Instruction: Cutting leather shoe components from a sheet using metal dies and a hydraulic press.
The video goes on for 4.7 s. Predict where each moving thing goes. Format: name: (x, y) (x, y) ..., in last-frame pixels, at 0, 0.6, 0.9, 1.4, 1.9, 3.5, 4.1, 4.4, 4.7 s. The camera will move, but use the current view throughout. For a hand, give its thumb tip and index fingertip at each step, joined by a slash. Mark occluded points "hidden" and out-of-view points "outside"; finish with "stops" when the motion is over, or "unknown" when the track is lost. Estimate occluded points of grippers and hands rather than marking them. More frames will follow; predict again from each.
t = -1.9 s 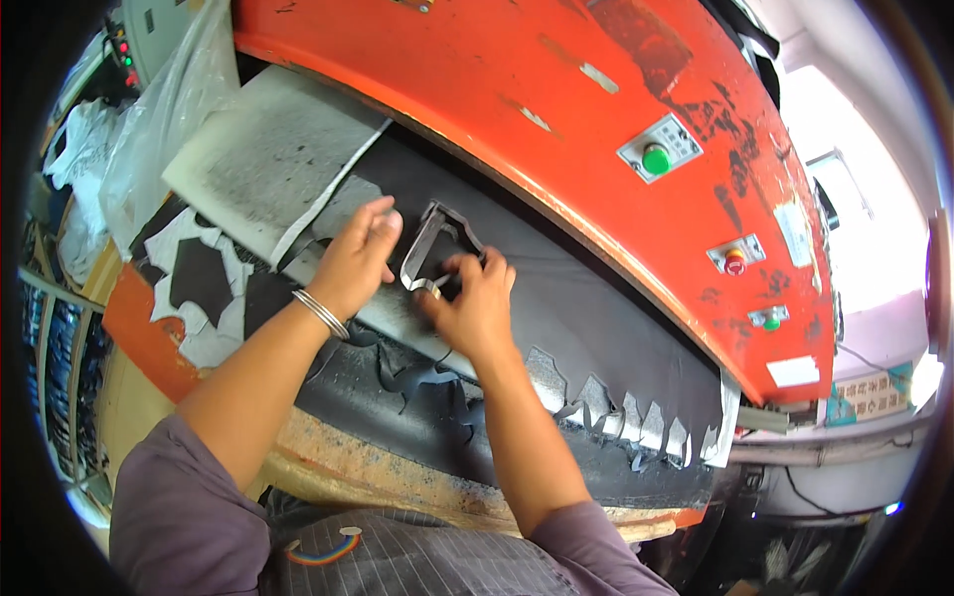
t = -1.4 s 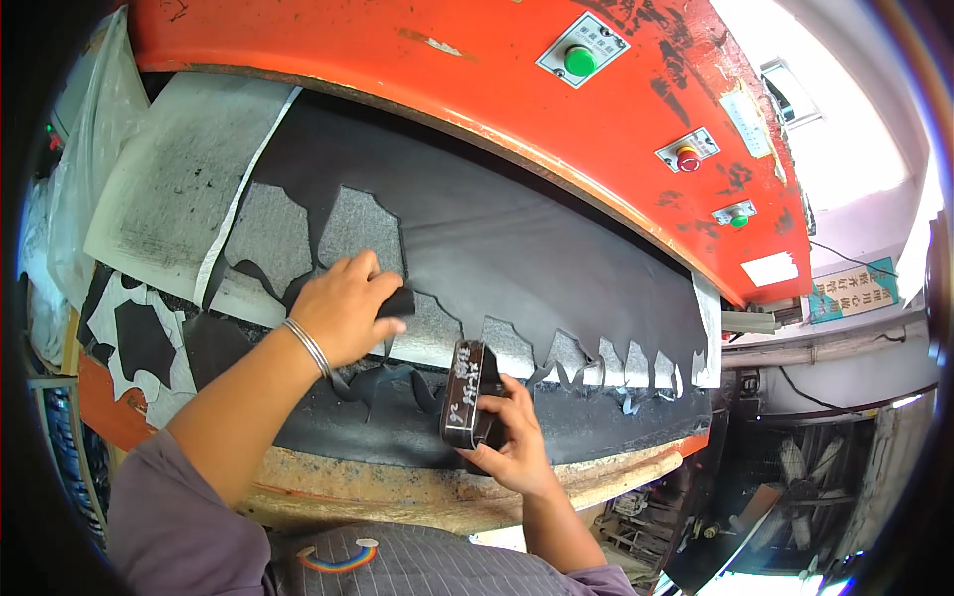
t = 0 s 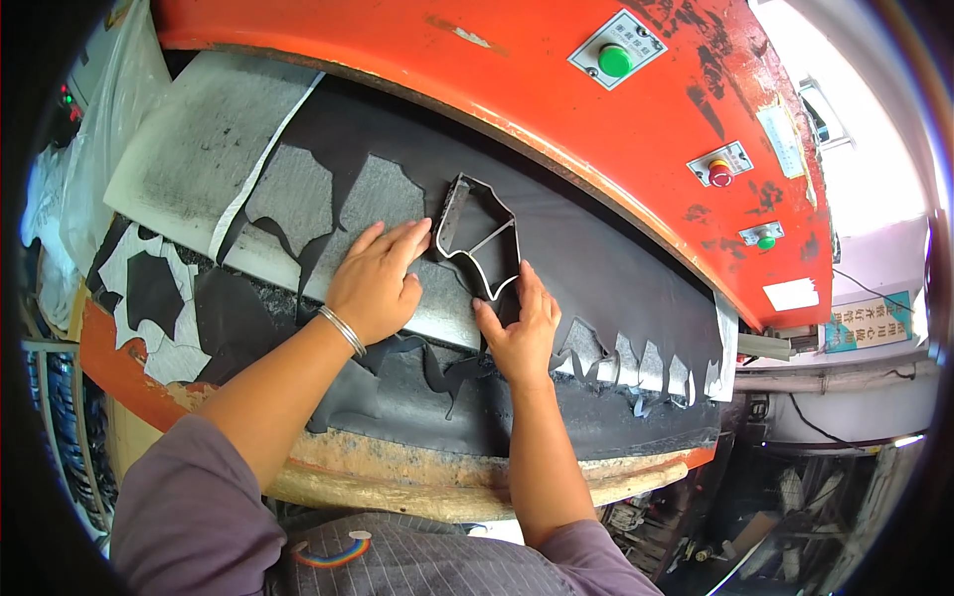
metal cutting die with thin crossbar: (477, 237) (487, 457) (476, 424) (481, 454) stops
metal cutting die with wide braces: hidden hidden hidden hidden hidden (825, 226) (789, 362) (622, 436) (609, 445)
black cut leather piece: (231, 316) (231, 316) (231, 316) (231, 316) (231, 316) (231, 316) (231, 316) (231, 316) (239, 341)
left hand: (409, 276)/(422, 219) (472, 187)/(465, 142) (594, 313)/(607, 285) (596, 364)/(612, 334) (577, 420)/(574, 402) (555, 437)/(552, 415) (548, 431)/(543, 409) (541, 425)/(539, 405) (337, 423)/(339, 379)
right hand: (476, 307)/(525, 265) (520, 484)/(538, 467) (510, 467)/(530, 444) (567, 493)/(567, 444) (556, 509)/(543, 471) (823, 235)/(824, 237) (786, 386)/(795, 377) (637, 454)/(643, 450) (626, 458)/(637, 436)

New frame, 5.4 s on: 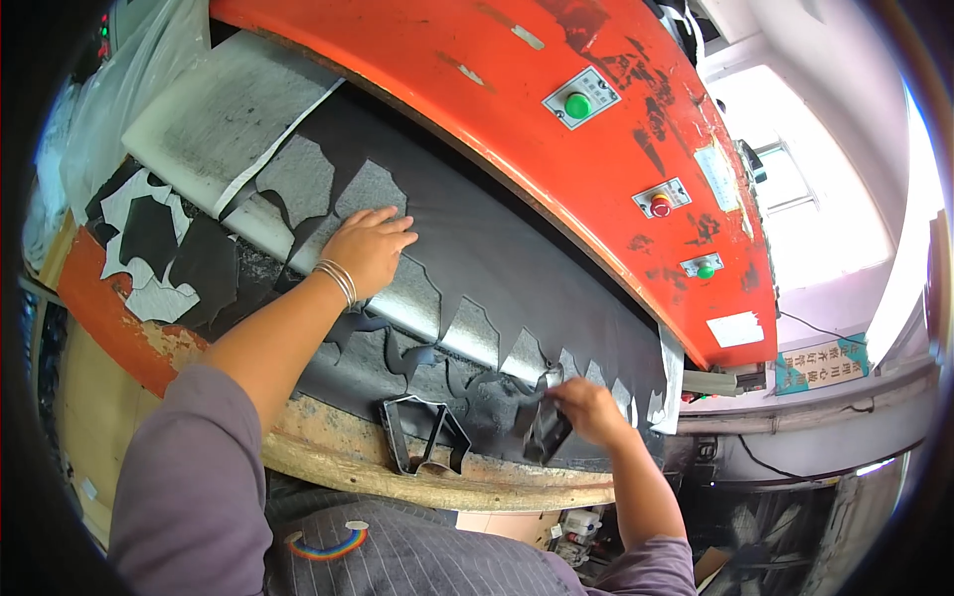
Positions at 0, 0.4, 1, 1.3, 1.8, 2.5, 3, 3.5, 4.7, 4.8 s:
metal cutting die with wide braces: (547, 423) (454, 241) (460, 246) (453, 242) (452, 266) (444, 239) (446, 233) (444, 233) hidden hidden
left hand: (393, 248)/(409, 232) (393, 249)/(403, 199) (391, 245)/(401, 195) (393, 246)/(405, 196) (387, 244)/(394, 188) (386, 243)/(397, 192) (390, 238)/(401, 185) (392, 239)/(399, 191) (544, 238)/(511, 246) (464, 297)/(434, 305)
right hand: (557, 398)/(546, 388) (477, 235)/(477, 227) (478, 232)/(479, 214) (475, 284)/(501, 244) (456, 249)/(444, 246) (466, 247)/(478, 254) (436, 284)/(479, 255) (435, 288)/(476, 256) (715, 312)/(725, 312) (652, 336)/(655, 331)

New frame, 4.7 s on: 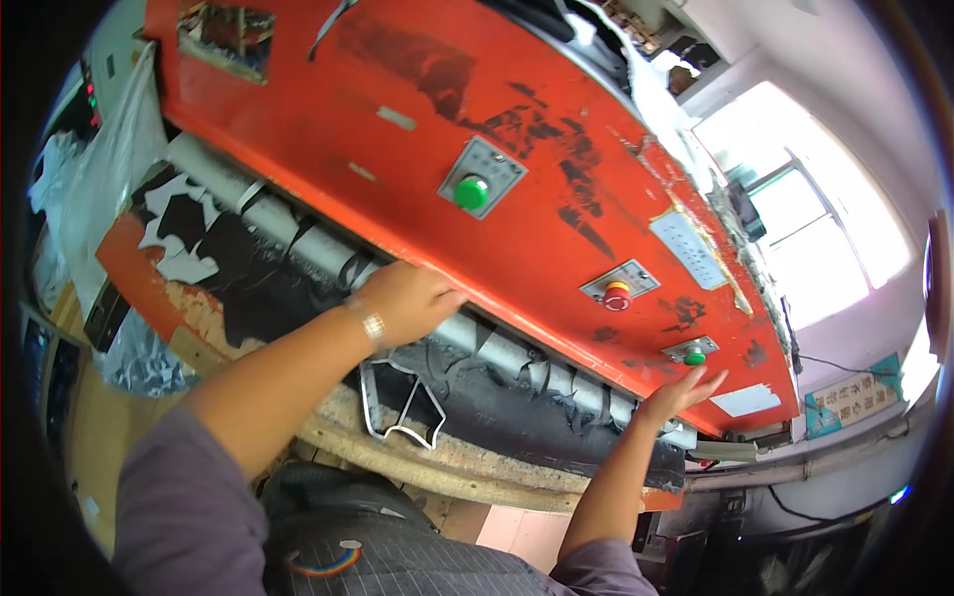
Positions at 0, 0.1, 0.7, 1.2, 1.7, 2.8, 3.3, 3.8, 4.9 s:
metal cutting die with thin crossbar: (402, 402) (402, 402) (402, 402) (402, 402) (402, 402) (388, 488) (436, 428) (470, 339) (453, 335)
metal cutting die with wide braces: hidden hidden (416, 255) (375, 285) (536, 362) hidden hidden hidden hidden
broad grey-backed leather piece: hidden hidden hidden hidden (393, 367) (236, 378) (229, 377) (230, 356) (230, 356)
large black leather sheet: (499, 410) (499, 410) (473, 304) (494, 339) stops
sliding press table with wooden handle: (410, 459) (410, 459) (366, 444) (387, 519) stops
left hand: (460, 300)/(431, 307) (380, 356)/(358, 361) (324, 422)/(304, 424) (346, 240)/(359, 255) (372, 372)/(379, 365) (290, 415)/(247, 371) (289, 423)/(257, 375) (385, 335)/(395, 297) (381, 331)/(397, 314)
right hand: (700, 372)/(717, 370) (618, 402)/(625, 396) (430, 505)/(435, 479) (358, 325)/(391, 293) (514, 384)/(530, 362) (406, 470)/(409, 437) (464, 440)/(461, 409) (488, 353)/(496, 332) (443, 381)/(476, 350)

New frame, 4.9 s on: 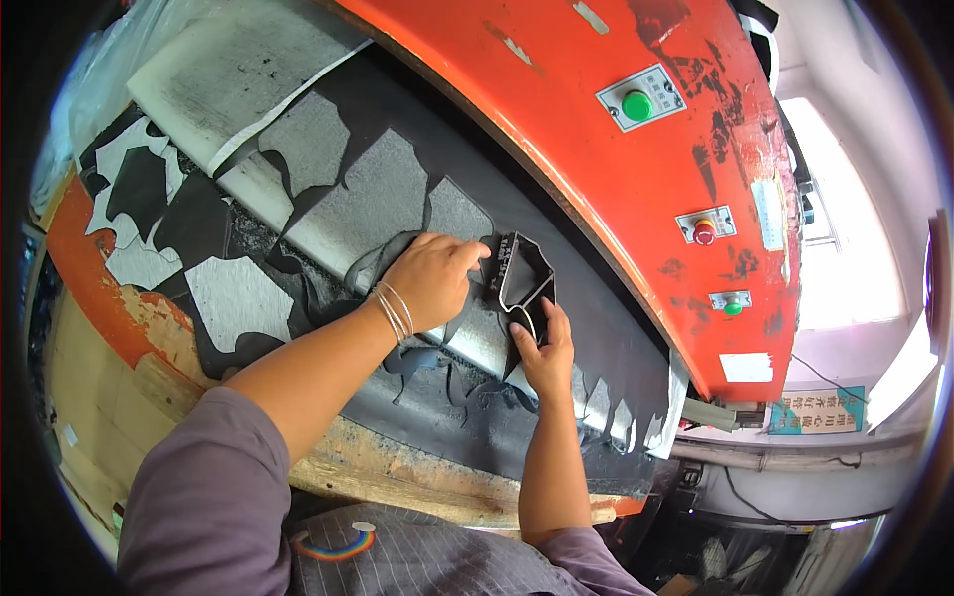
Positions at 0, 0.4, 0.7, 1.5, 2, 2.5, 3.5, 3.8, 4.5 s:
metal cutting die with thin crossbar: (523, 283) (535, 297) (538, 293) (547, 295) (552, 294) (551, 296) (551, 296) (538, 308) (534, 295)
left hand: (459, 275)/(482, 257) (473, 295)/(489, 285) (475, 302)/(497, 284) (483, 303)/(506, 281) (488, 300)/(510, 275) (489, 301)/(516, 273) (485, 310)/(513, 272) (481, 304)/(508, 260) (476, 304)/(506, 252)
right hand: (509, 334)/(544, 301) (520, 345)/(563, 326) (516, 348)/(563, 325) (515, 350)/(558, 338) (521, 358)/(567, 338) (516, 351)/(570, 332) (575, 324)/(591, 283) (534, 281)/(525, 272) (540, 343)/(566, 318)

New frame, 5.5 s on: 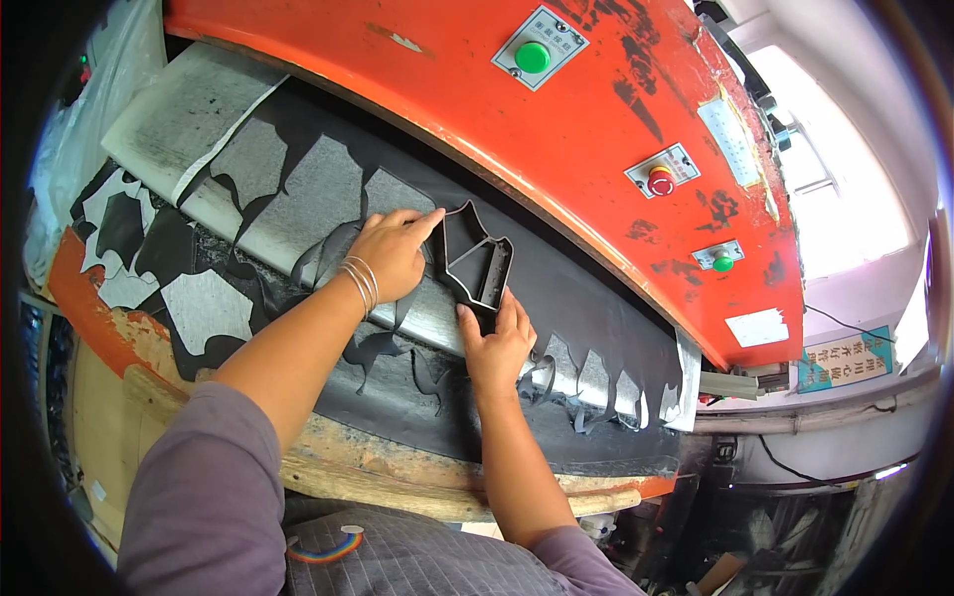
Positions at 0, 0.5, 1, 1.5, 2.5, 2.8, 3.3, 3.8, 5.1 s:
metal cutting die with thin crossbar: (474, 261) (467, 261) (468, 257) (464, 251) (467, 254) (496, 230) hidden hidden (470, 402)
large black leather sheet: (537, 283) (537, 283) (537, 283) (537, 283) (537, 283) (575, 267) (545, 287) stops
sliding press table with wooden handle: (400, 477) (400, 477) (400, 477) (400, 477) (400, 477) (438, 446) (502, 410) (432, 413) (434, 487)
left hand: (412, 251)/(435, 211) (402, 252)/(418, 194) (408, 249)/(421, 195) (404, 244)/(420, 185) (405, 247)/(418, 189) (421, 222)/(440, 178) (592, 79)/(564, 85) (437, 397)/(402, 391) (451, 408)/(487, 324)
right hand: (460, 312)/(505, 290) (451, 309)/(507, 285) (451, 305)/(506, 283) (478, 431)/(526, 401) (451, 304)/(507, 271) (467, 285)/(528, 252) (786, 287)/(795, 308) (455, 450)/(475, 395) (461, 428)/(464, 386)

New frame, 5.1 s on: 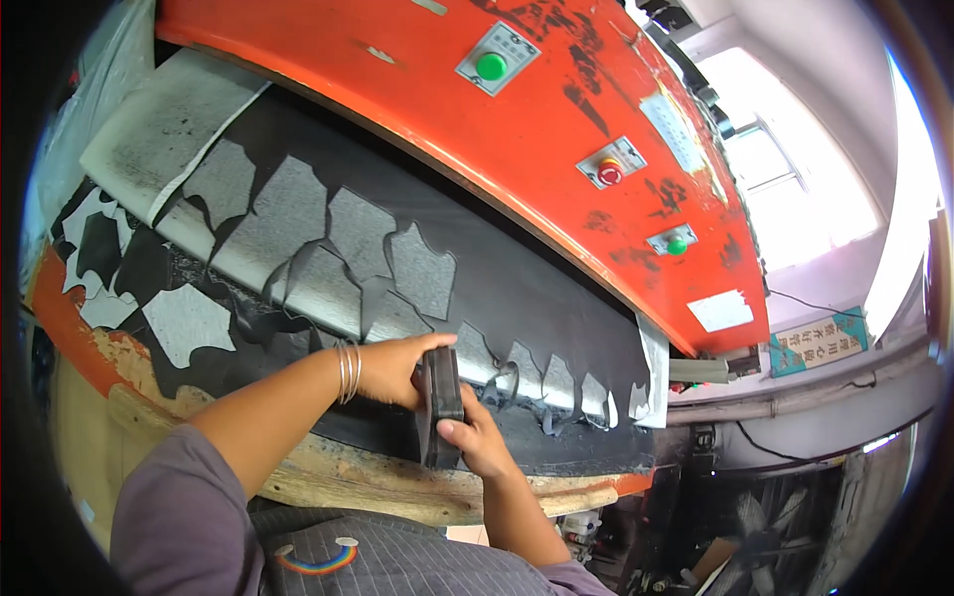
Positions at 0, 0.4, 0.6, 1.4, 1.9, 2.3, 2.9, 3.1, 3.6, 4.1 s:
metal cutting die with thin crossbar: (440, 405) (457, 414) (517, 324) (504, 296) (502, 305) (507, 319) (496, 290) (494, 300) stops
tapered grey-backed leather piece: hidden (421, 443) (390, 446) stops
left hand: (423, 413)/(452, 331) (422, 435)/(418, 401) (395, 391)/(389, 359) (448, 295)/(462, 249) (446, 301)/(461, 250) (439, 292)/(449, 236) (442, 291)/(454, 237) (445, 298)/(454, 249) (444, 303)/(455, 256) (443, 300)/(455, 247)
right hand: (433, 431)/(434, 391) (456, 462)/(461, 407) (508, 362)/(524, 311) (490, 341)/(531, 302) (518, 331)/(540, 295) (500, 288)/(491, 283) (520, 299)/(525, 298) (502, 340)/(532, 308) (488, 350)/(527, 320) (474, 440)/(503, 407)

